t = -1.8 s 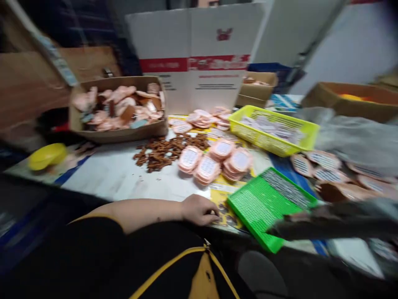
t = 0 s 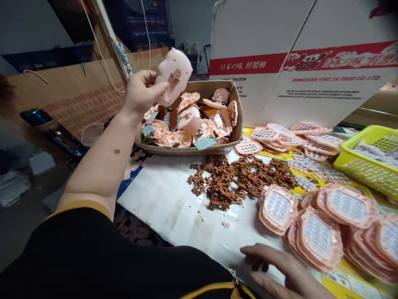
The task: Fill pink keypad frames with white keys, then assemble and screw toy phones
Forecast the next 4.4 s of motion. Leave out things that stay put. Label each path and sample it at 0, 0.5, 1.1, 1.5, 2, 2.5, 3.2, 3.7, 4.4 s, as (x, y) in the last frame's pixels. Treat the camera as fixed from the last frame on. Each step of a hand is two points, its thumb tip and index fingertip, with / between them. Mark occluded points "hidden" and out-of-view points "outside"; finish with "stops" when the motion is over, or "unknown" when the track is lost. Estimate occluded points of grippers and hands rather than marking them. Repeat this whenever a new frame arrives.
pink toy phone shell with wired circuit board: (173, 76) (264, 237) (243, 251) (257, 281) (263, 296) (252, 263) (208, 228) (214, 234) (228, 252)
left hand: (171, 84)/(162, 87) (237, 228)/(237, 213) (242, 260)/(256, 236) outside/(267, 265) outside/(259, 249) (239, 259)/(239, 269) (216, 247)/(216, 227) outside/(228, 227) outside/(239, 231)
right hand: (252, 267)/(242, 247) (264, 248)/(267, 248) outside/(280, 297) outside/(269, 241) (286, 293)/(277, 284) outside/(218, 296) (229, 281)/(230, 272) (226, 258)/(224, 244) (267, 280)/(258, 254)

